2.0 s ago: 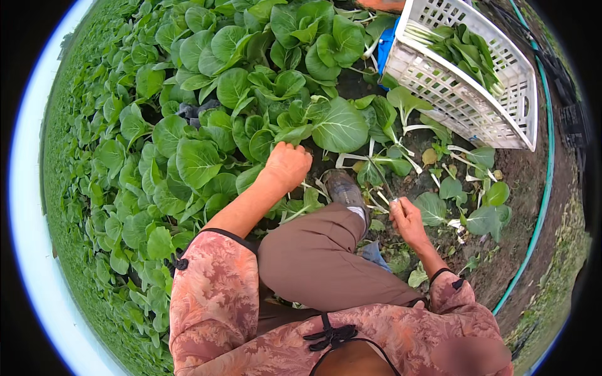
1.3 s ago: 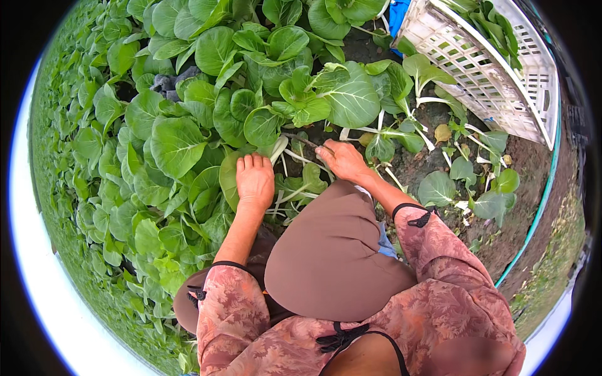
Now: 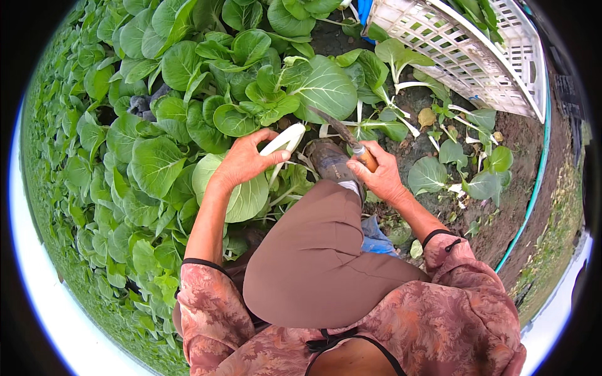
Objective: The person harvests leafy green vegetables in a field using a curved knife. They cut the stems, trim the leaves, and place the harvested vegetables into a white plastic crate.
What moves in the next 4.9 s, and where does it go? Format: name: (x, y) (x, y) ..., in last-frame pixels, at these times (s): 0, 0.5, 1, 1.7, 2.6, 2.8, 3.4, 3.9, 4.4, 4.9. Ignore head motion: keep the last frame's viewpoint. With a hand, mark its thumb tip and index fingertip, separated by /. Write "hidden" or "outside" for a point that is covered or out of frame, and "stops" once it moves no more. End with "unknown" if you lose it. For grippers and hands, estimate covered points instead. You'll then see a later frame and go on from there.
curved knife with wooden handle: (346, 136) outside (414, 16) (374, 34) (370, 121) (331, 119) (295, 118) (286, 119) (295, 111) (358, 17)
bunch of bok choy: (252, 171) (313, 86) (316, 105) (321, 120) (227, 146) (220, 163) (215, 194) (210, 196) (218, 200) (191, 178)
left hand: (289, 156)/(278, 141) (352, 49)/(348, 46) (363, 71)/(357, 63) (357, 91)/(357, 70) (268, 132)/(277, 102) (250, 142)/(241, 93) (244, 186)/(250, 158) (238, 187)/(242, 162) (247, 201)/(259, 175) (225, 143)/(222, 117)
right hand: (347, 165)/(356, 148) (350, 34)/(355, 25) (410, 48)/(425, 40) (371, 79)/(381, 70) (386, 138)/(384, 151) (345, 132)/(352, 141) (307, 126)/(317, 134) (295, 127)/(304, 130) (290, 128)/(287, 133) (330, 75)/(343, 52)

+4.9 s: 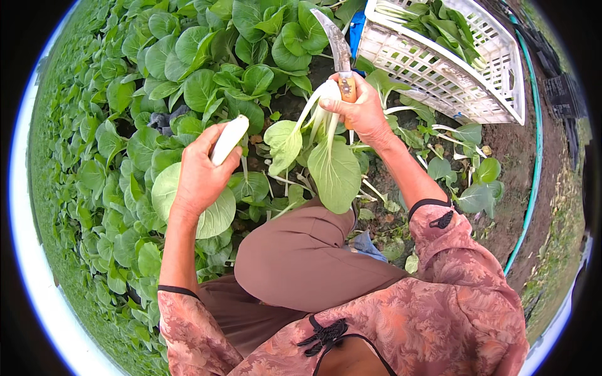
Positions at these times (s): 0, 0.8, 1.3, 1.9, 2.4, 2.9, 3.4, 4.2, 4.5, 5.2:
curved knife with wooden handle: (340, 55) (489, 68) (468, 57) (448, 62) (444, 65) (420, 39) (373, 52) (336, 38) (380, 32) (393, 175)
bunch of bok choy: (207, 179) (316, 120) (326, 133) (341, 137) (275, 131) (359, 147) (356, 161) (336, 148) (255, 122) (131, 328)
left hand: (237, 153)/(236, 132) (379, 83)/(364, 73) (395, 120)/(384, 107) (400, 126)/(389, 115) (339, 101)/(338, 80) (395, 108)/(392, 80) (363, 89)/(380, 89) (340, 94)/(341, 77) (288, 81)/(272, 63) (109, 309)/(93, 304)
right hand: (319, 102)/(331, 83) (464, 86)/(464, 78) (439, 87)/(444, 78) (433, 103)/(430, 93) (426, 102)/(432, 97) (409, 90)/(405, 84) (399, 89)/(408, 69) (347, 96)/(354, 84) (399, 73)/(407, 66) (395, 195)/(401, 200)

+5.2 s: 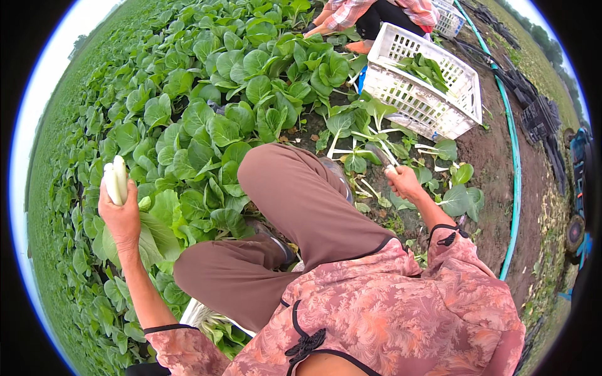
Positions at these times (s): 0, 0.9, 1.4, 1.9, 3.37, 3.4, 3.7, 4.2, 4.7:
curved knife with wooden handle: (383, 158) (310, 146) (284, 150) (280, 156) (314, 93) (314, 94) (312, 101) (328, 96) (324, 92)
bunch of bok choy: (134, 214) (247, 138) (223, 165) (218, 168) (288, 121) (289, 123) (290, 129) (279, 123) (296, 128)
left hand: (128, 179)/(115, 168) (272, 144)/(274, 142) (250, 162)/(254, 158) (244, 167)/(249, 162) (304, 116)/(303, 114) (305, 116)/(304, 115) (302, 121)/(303, 120) (292, 114)/(294, 112) (308, 116)/(309, 115)
right hand: (385, 172)/(390, 179) (319, 150)/(321, 161) (291, 151)/(295, 158) (287, 156)/(292, 163) (310, 109)/(315, 109) (309, 110)/(314, 111) (311, 114)/(314, 116) (327, 108)/(324, 110) (321, 106)/(325, 108)

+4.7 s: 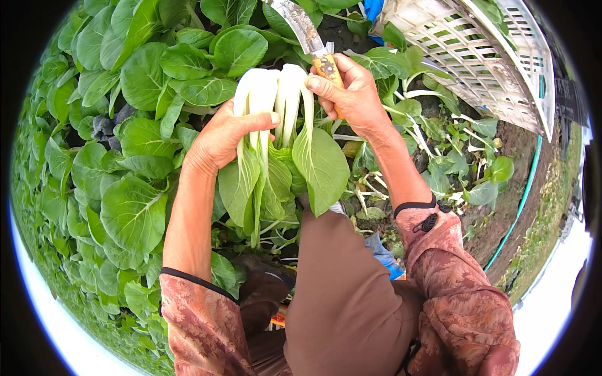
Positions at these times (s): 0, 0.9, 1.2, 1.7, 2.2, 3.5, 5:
curved knife with wooden handle: (309, 38) (288, 66) (314, 60) (320, 106) (251, 103) (267, 111) (301, 120)
bunch of bok choy: (256, 150) (277, 161) (289, 160) (162, 118) (134, 158) (180, 227) (219, 200)
left hand: (279, 120)/(277, 97) (279, 133)/(278, 112) (305, 133)/(294, 112) (215, 102)/(217, 78) (175, 141)/(179, 121) (220, 233)/(213, 175) (248, 198)/(236, 151)
right hand: (306, 80)/(314, 76) (284, 114)/(290, 105) (303, 116)/(309, 109) (317, 145)/(324, 137) (255, 123)/(267, 126) (297, 162)/(284, 130) (302, 144)/(308, 145)

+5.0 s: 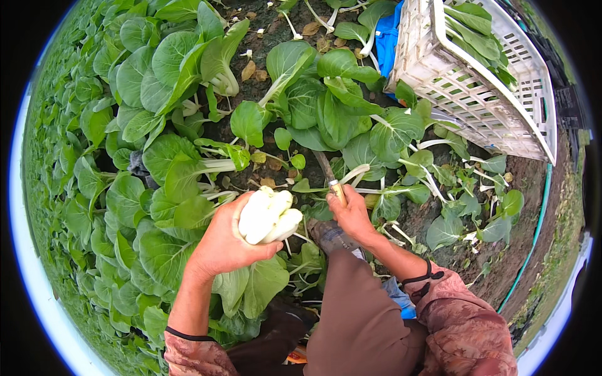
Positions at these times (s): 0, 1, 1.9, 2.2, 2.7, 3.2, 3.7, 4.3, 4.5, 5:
curved knife with wooden handle: (328, 175) (273, 132) (272, 136) (270, 156) (313, 105) (340, 107) (346, 124) (339, 128) (296, 152) (341, 170)
bunch of bok choy: (259, 243) (176, 171) (181, 186) (179, 187) (214, 225) (231, 249) (232, 215) (282, 247) (265, 297) (192, 228)
left hand: (284, 243)/(275, 203) (210, 162)/(216, 142) (217, 176)/(223, 160) (215, 177)/(220, 163) (243, 229)/(255, 199) (257, 261)/(243, 205) (250, 193)/(243, 156) (317, 227)/(303, 207) (309, 288)/(299, 265) (238, 218)/(235, 193)
right hand: (328, 196)/(334, 197) (277, 148)/(287, 153) (275, 148)/(288, 156) (279, 172)/(289, 175) (305, 155)/(310, 136) (339, 161)/(341, 150) (345, 168)/(350, 155) (337, 166)/(343, 159) (307, 165)/(303, 153) (365, 188)/(360, 174)

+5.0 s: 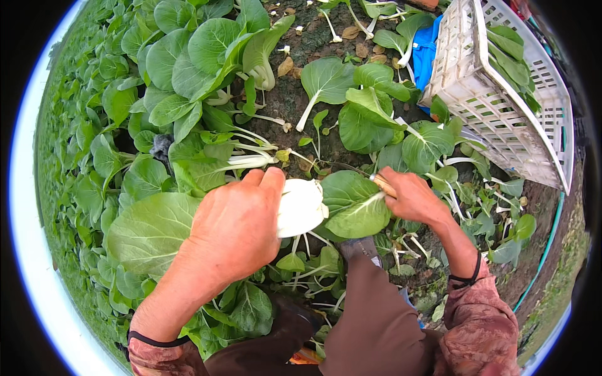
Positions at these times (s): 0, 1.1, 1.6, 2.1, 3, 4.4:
curved knife with wooden handle: (369, 177) (277, 98) (273, 96) (320, 74) (280, 100) outside
bunch of bok choy: (216, 224) (192, 138) (192, 140) (196, 148) (211, 210) outside
left hand: (267, 218)/(268, 191) (229, 122)/(231, 104) (229, 121)/(232, 103) (224, 135)/(232, 102) (260, 221)/(270, 197) outside
right hand: (391, 197)/(387, 182) (279, 103)/(284, 119) (274, 102)/(280, 114) (299, 116)/(312, 99) (279, 130)/(294, 114) outside/(149, 375)

